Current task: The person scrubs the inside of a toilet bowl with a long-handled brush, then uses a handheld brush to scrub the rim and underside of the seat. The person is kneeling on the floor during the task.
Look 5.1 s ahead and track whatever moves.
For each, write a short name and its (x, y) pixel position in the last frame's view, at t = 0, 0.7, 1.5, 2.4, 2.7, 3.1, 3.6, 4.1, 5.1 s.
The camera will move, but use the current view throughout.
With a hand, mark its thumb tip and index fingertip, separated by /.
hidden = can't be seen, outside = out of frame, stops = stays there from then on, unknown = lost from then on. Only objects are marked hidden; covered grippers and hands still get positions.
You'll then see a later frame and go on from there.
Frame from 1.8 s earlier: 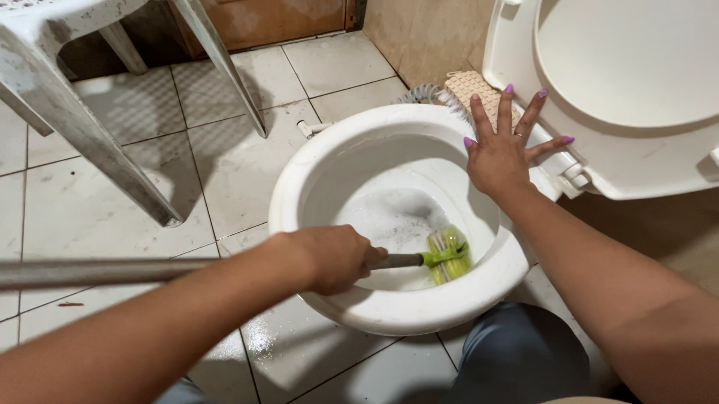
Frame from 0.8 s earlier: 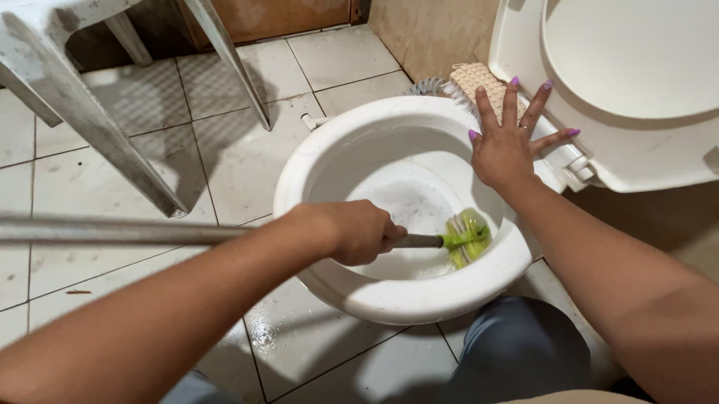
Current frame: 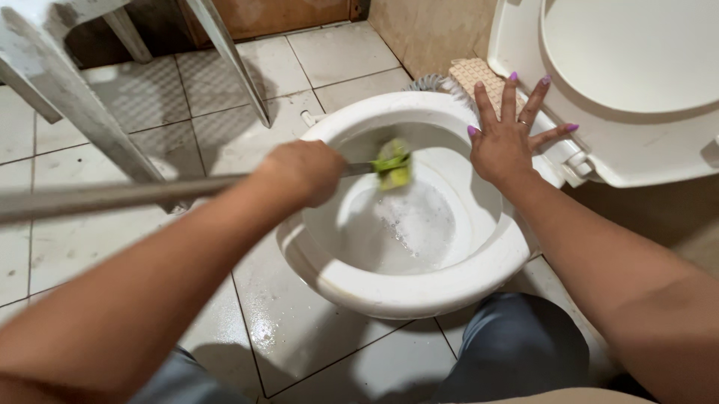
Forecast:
long-handled green brush with metal pole: (391, 165) (444, 161) (424, 162) (408, 160) (438, 197) (449, 206) (461, 224) (415, 160) (358, 228)
left hand: (329, 177)/(344, 176) (372, 195)/(386, 177) (356, 207)/(370, 191) (333, 200)/(361, 182) (370, 228)/(394, 214) (367, 221)/(400, 214) (377, 244)/(411, 233) (343, 185)/(369, 173) (290, 227)/(308, 229)

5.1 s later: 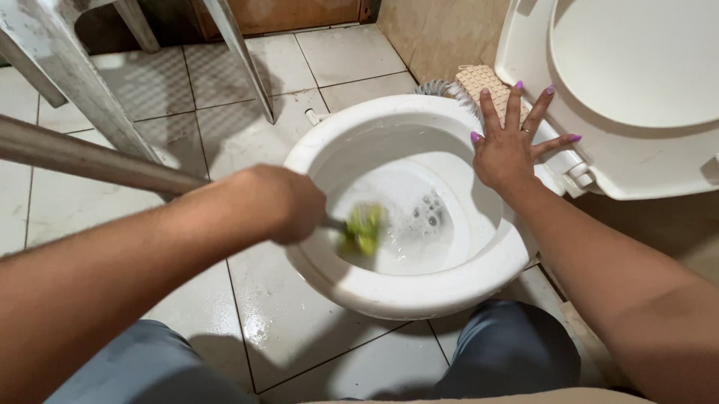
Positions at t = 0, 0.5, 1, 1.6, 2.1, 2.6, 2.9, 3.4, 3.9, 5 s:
long-handled green brush with metal pole: (361, 230) (424, 191) (410, 221) (435, 219) (449, 224) (458, 236) (435, 216) (434, 210) (425, 200) (434, 196)
left hand: (293, 226)/(311, 229) (372, 208)/(375, 209) (351, 231)/(366, 233) (370, 241)/(385, 239) (366, 247)/(406, 233) (369, 255)/(410, 243) (369, 239)/(394, 232) (372, 234)/(394, 225) (362, 223)/(379, 214) (372, 210)/(416, 198)

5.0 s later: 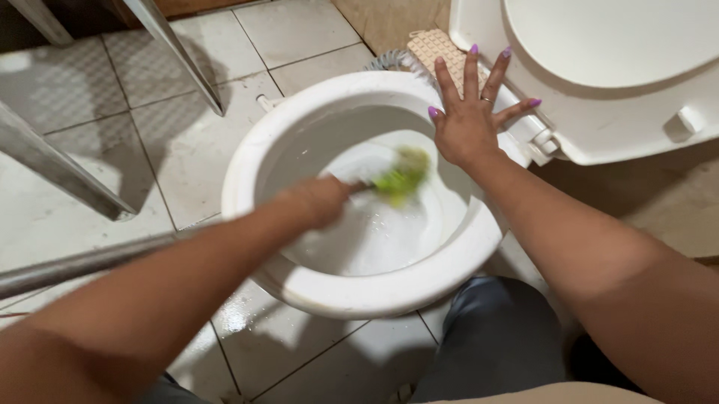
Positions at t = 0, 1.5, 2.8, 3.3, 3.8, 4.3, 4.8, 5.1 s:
long-handled green brush with metal pole: (400, 178) (414, 198) (425, 191) (323, 164) (336, 147) (302, 228) (418, 180) (366, 136)
left hand: (337, 201)/(382, 183) (353, 235)/(386, 211) (343, 207)/(389, 194) (280, 187)/(282, 189) (286, 179)/(290, 171) (238, 234)/(242, 229) (359, 211)/(393, 189) (306, 156)/(337, 140)
right hand: (433, 114)/(437, 65) (425, 112)/(430, 65) (426, 114)/(431, 65) (423, 114)/(431, 65) (422, 113)/(433, 64) (420, 115)/(431, 63) stops

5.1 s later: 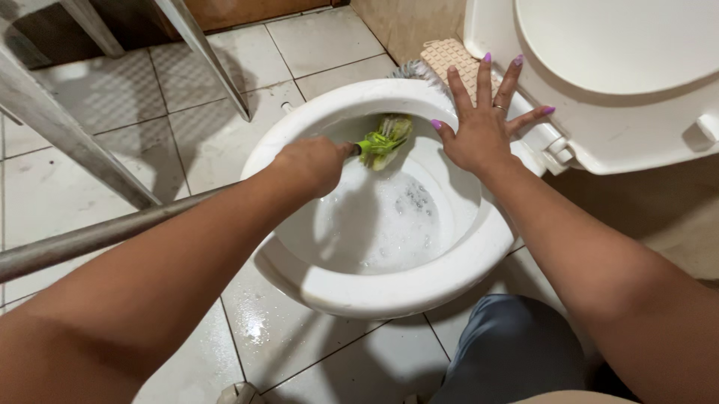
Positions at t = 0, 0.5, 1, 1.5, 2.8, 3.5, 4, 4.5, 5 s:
long-handled green brush with metal pole: (383, 144) (451, 211) (347, 238) (407, 153) (448, 206) (444, 196) (397, 252) (301, 177) (358, 195)
beige hand scrub brush with white bristles: (453, 65) (453, 65) (453, 65) (453, 65) (453, 65) (453, 65) (453, 65) (449, 79) (491, 77)
left hand: (324, 162)/(355, 147) (384, 241)/(420, 220) (276, 245)/(317, 243) (348, 177)/(379, 163) (377, 239)/(416, 215) (375, 219)/(418, 200) (335, 246)/(362, 252) (240, 175)/(260, 180) (301, 162)/(308, 178)
right hand: (434, 128)/(449, 76) (436, 127)/(451, 74) (437, 127)/(451, 72) (435, 130)/(451, 72) (438, 129)/(454, 74) (434, 127)/(452, 73) (439, 122)/(453, 73) (451, 121)/(447, 85) (494, 130)/(488, 85)

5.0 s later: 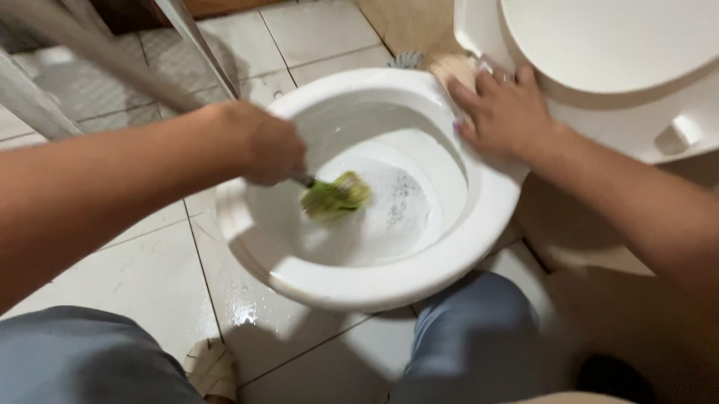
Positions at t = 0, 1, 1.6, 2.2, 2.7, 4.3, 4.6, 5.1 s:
long-handled green brush with metal pole: (335, 196) (398, 191) (426, 186) (372, 169) (353, 134) (272, 205) (375, 211) (427, 175)
beige hand scrub brush with white bristles: (453, 73) (456, 109) (456, 109) (456, 109) (456, 109) (456, 109) (456, 109) (469, 117)
left hand: (275, 167)/(283, 183) (426, 117)/(426, 115) (444, 103)/(486, 100) (440, 116)/(477, 87) (437, 126)/(475, 81) (440, 112)/(464, 87) (439, 111)/(462, 86) (449, 144)/(468, 98)
right hand: (461, 124)/(452, 82) (493, 81)/(479, 66) (561, 49)/(549, 58) (473, 120)/(497, 104) (521, 158)/(535, 163) (466, 165)/(470, 168) (627, 182)/(631, 185) outside

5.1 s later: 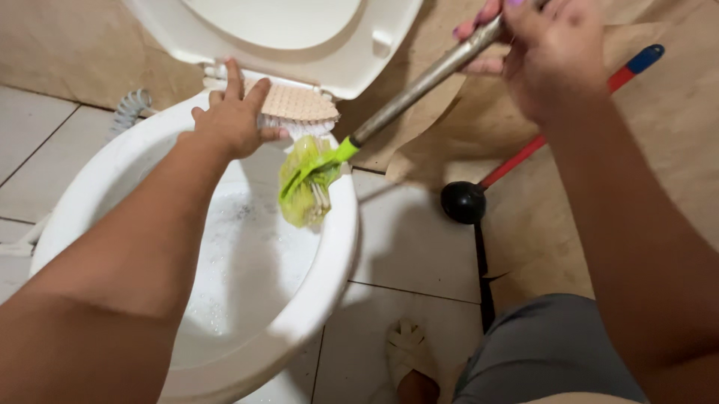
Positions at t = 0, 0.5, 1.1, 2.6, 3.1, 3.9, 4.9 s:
long-handled green brush with metal pole: (309, 180) (344, 219) (363, 241) (364, 221) stops
beige hand scrub brush with white bristles: (292, 104) (306, 109) (309, 115) (298, 119) (257, 108) (183, 90) (167, 96)
left hand: (282, 134)/(266, 84) (296, 127)/(275, 94) (295, 130)/(278, 98) (286, 134)/(263, 95) (249, 131)/(256, 91) (213, 109)/(196, 79) (196, 116)/(180, 84)

